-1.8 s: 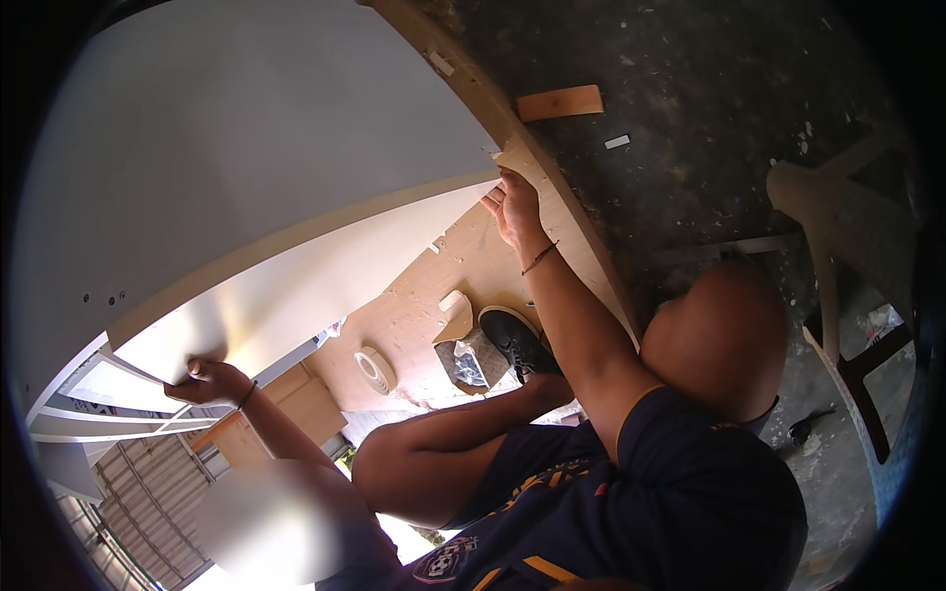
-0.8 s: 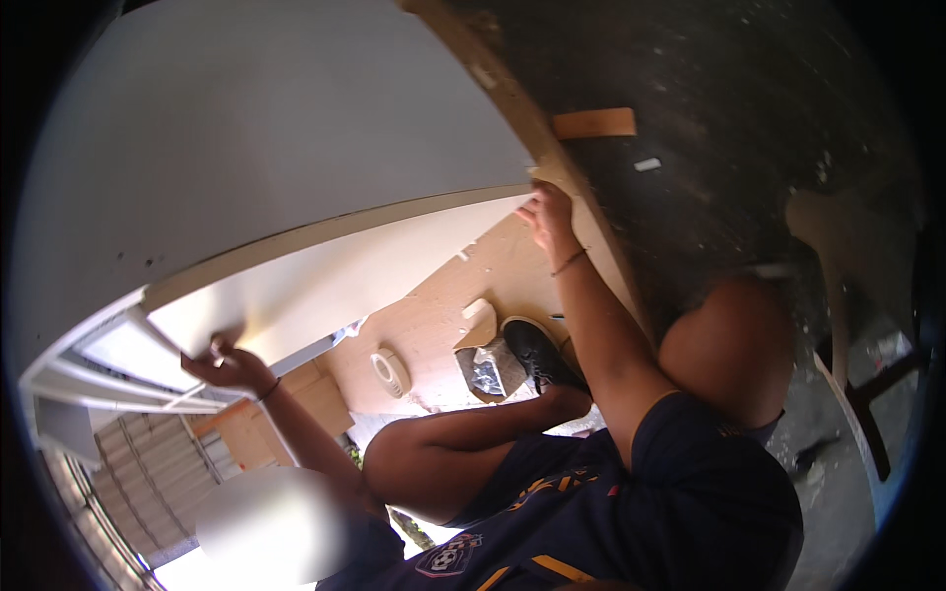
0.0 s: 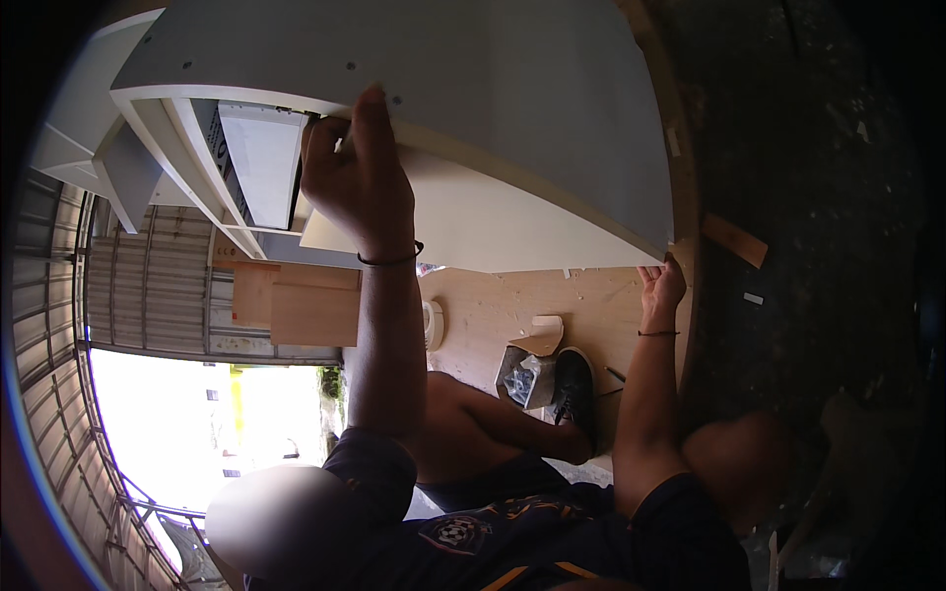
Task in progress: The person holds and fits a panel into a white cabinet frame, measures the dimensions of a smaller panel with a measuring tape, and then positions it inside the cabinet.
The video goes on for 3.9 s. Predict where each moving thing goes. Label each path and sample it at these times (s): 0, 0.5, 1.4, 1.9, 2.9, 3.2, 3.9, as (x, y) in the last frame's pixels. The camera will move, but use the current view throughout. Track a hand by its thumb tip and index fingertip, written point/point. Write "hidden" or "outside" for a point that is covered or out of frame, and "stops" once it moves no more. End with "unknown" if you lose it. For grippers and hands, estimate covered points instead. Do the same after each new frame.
cream cabinet door panel with printed film backing: (480, 214) (491, 236) (510, 228) (502, 224) (506, 225) stops
left hand: (370, 93)/(372, 121) (341, 99)/(349, 110) (335, 84)/(347, 90) (337, 85)/(351, 98) (343, 85)/(370, 111) (341, 87)/(367, 107) (338, 84)/(358, 96)

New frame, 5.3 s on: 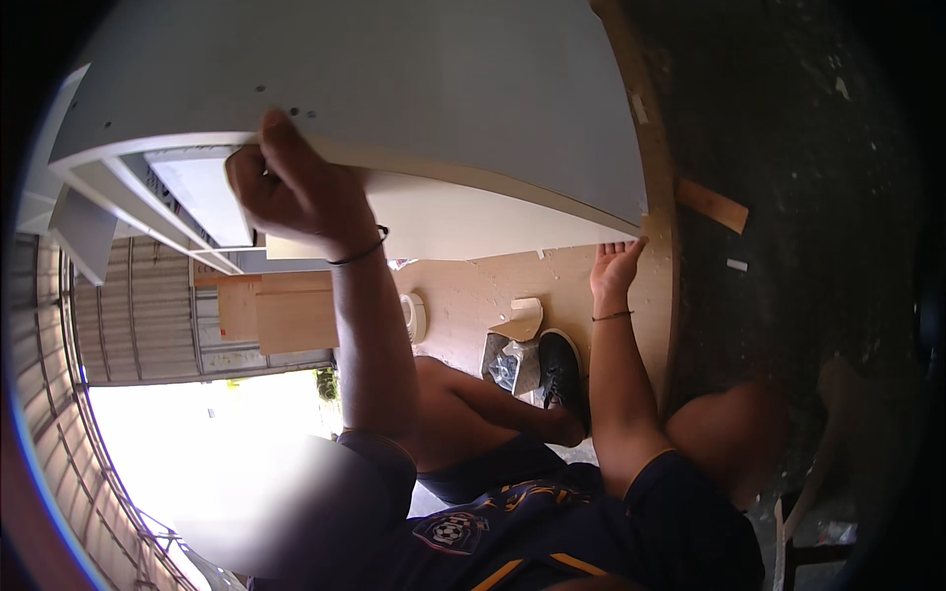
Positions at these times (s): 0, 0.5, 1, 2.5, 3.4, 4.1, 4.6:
cream cabinet door panel with printed film backing: (458, 216) (446, 214) (454, 212) (447, 219) (417, 217) (450, 207) (333, 260)
left hand: (269, 112)/(298, 145) (302, 109)/(305, 146) (291, 108)/(302, 149) (282, 113)/(300, 149) (326, 122)/(304, 142) (301, 124)/(304, 141) (328, 103)/(303, 119)
right hand: (649, 240)/(629, 222) (651, 238)/(631, 219) (651, 232)/(634, 219) (648, 233)/(635, 221) (659, 227)/(642, 215) (655, 235)/(639, 221) (684, 206)/(679, 201)

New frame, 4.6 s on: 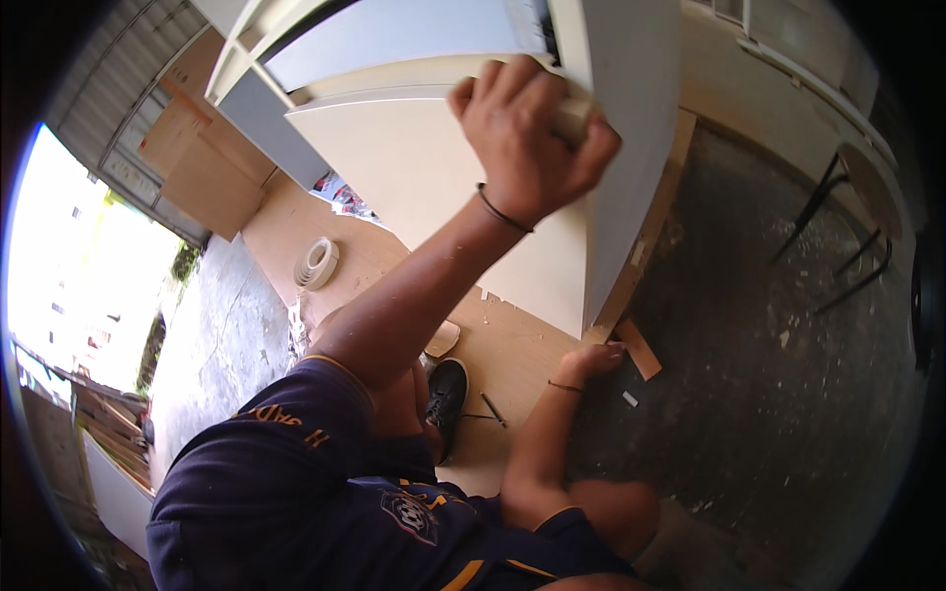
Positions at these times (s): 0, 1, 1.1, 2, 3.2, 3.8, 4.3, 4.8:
cream cabinet door panel with printed film backing: (458, 199) (426, 182) (469, 176) (502, 164) (495, 163) (499, 164) (509, 154) (528, 169)
left hand: (599, 117)/(573, 99) (514, 186)/(498, 141) (445, 196)/(439, 177) (444, 252)/(459, 252) (441, 252)/(461, 251) (441, 251)/(461, 252) (443, 252)/(464, 252) (443, 244)/(466, 251)
right hand: (626, 338)/(622, 332) (573, 211)/(624, 191) (575, 214)/(637, 198) (605, 219)/(667, 194) (579, 220)/(655, 195) (594, 226)/(668, 206) (652, 220)/(714, 222) (685, 224)/(745, 226)

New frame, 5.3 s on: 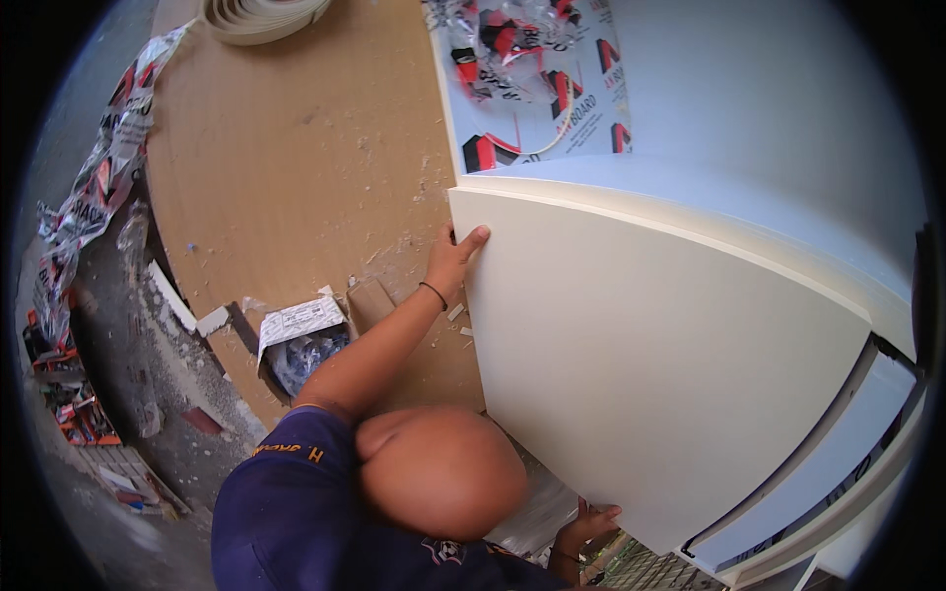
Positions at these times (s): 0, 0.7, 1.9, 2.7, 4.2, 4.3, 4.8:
cream cabinet door panel with printed film backing: (643, 355) (644, 359) (645, 348) (645, 344) (639, 350) (637, 348) (659, 388)
left hand: (485, 228)/(467, 223) (475, 224)/(468, 225) (485, 222)/(475, 223) (486, 221)/(473, 222) (480, 220)/(463, 214) (481, 221)/(455, 207) (694, 249)/(663, 161)
right hand: (622, 508)/(620, 496) (641, 533)/(631, 525) (652, 532)/(641, 531) (655, 530)/(643, 532) (643, 526)/(637, 524) (641, 524)/(635, 522) (623, 505)/(632, 499)

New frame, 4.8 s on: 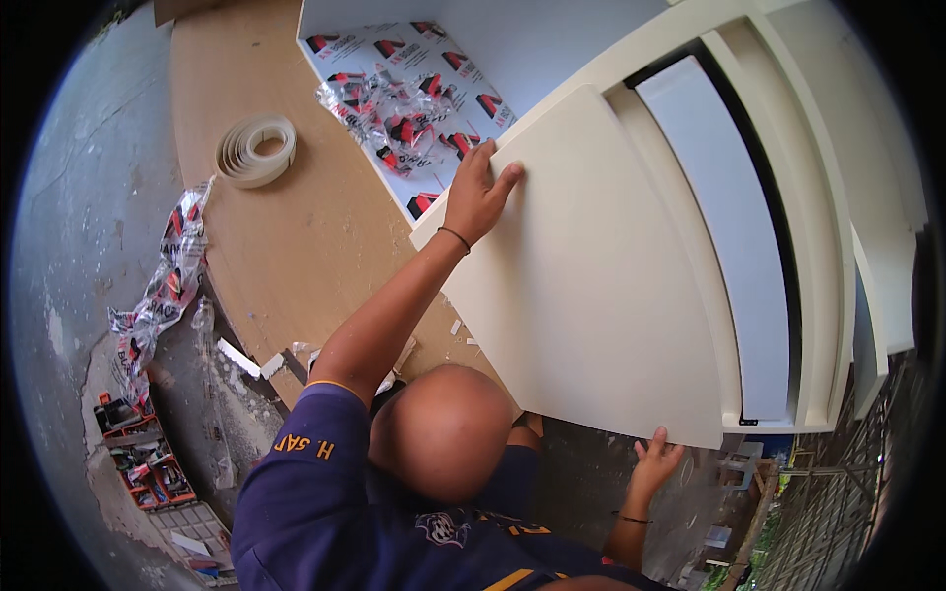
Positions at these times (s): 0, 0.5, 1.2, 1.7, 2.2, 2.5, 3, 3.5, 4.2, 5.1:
cream cabinet door panel with printed film backing: (591, 281) (573, 344) (533, 485) (515, 494) (502, 479) (519, 463) (692, 519) (698, 590) outside outside
left hand: (516, 168)/(485, 142) (455, 128)/(465, 148) (291, 219)/(325, 214) (286, 239)/(326, 229) (268, 239)/(318, 223) (359, 256)/(399, 242) (585, 411)/(574, 348) (650, 559)/(650, 490) (706, 512)/(698, 529) (641, 540)/(642, 532)
right hand: (661, 426)/(674, 422) (628, 450)/(636, 435) (585, 540)/(586, 520) (556, 554)/(566, 530) (533, 527)/(548, 508) (532, 499)/(545, 481) (676, 528)/(670, 514) outside outside outside

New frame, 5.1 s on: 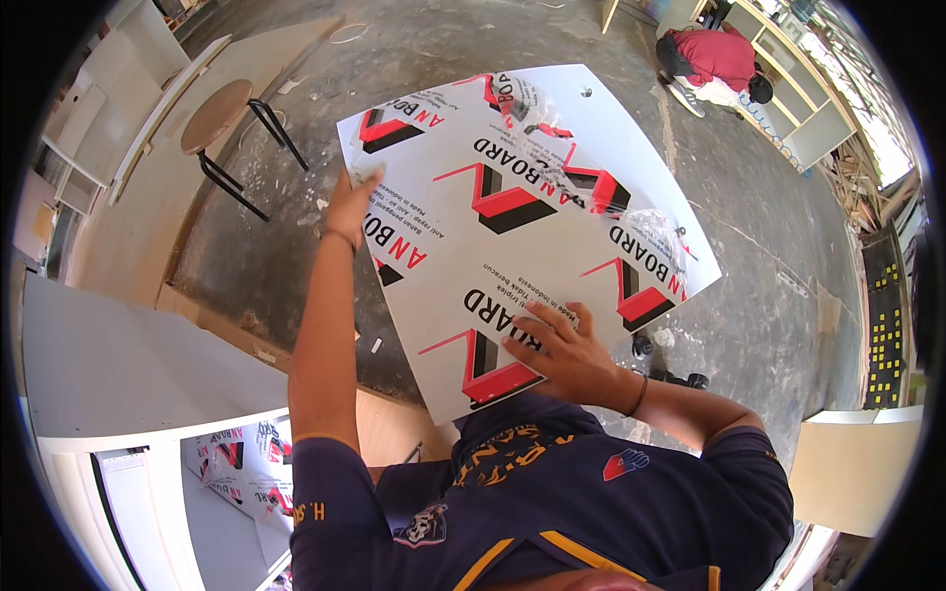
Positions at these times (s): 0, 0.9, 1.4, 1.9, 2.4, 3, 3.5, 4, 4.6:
cream cabinet door panel with printed film backing: (517, 222) (520, 223) (418, 321) stops
small open cardboard box of bagged hardware: (388, 541) (388, 541) (388, 541) (401, 539) (405, 524) (388, 552) (386, 561) stops
left hand: (378, 176)/(370, 168) (383, 262)/(367, 241) (304, 536)/(308, 525) (410, 538)/(405, 550) (427, 538)/(426, 537) (398, 557)/(418, 566) (303, 513)/(317, 502) (298, 504)/(312, 501) (322, 482)/(329, 486)
right hand: (532, 382)/(510, 343) (462, 373)/(444, 329) (383, 430)/(361, 414) (327, 436)/(317, 422) (216, 378)/(220, 332) (198, 373)/(199, 341) (203, 366)/(204, 336) (198, 387)/(200, 355) (208, 394)/(201, 368)

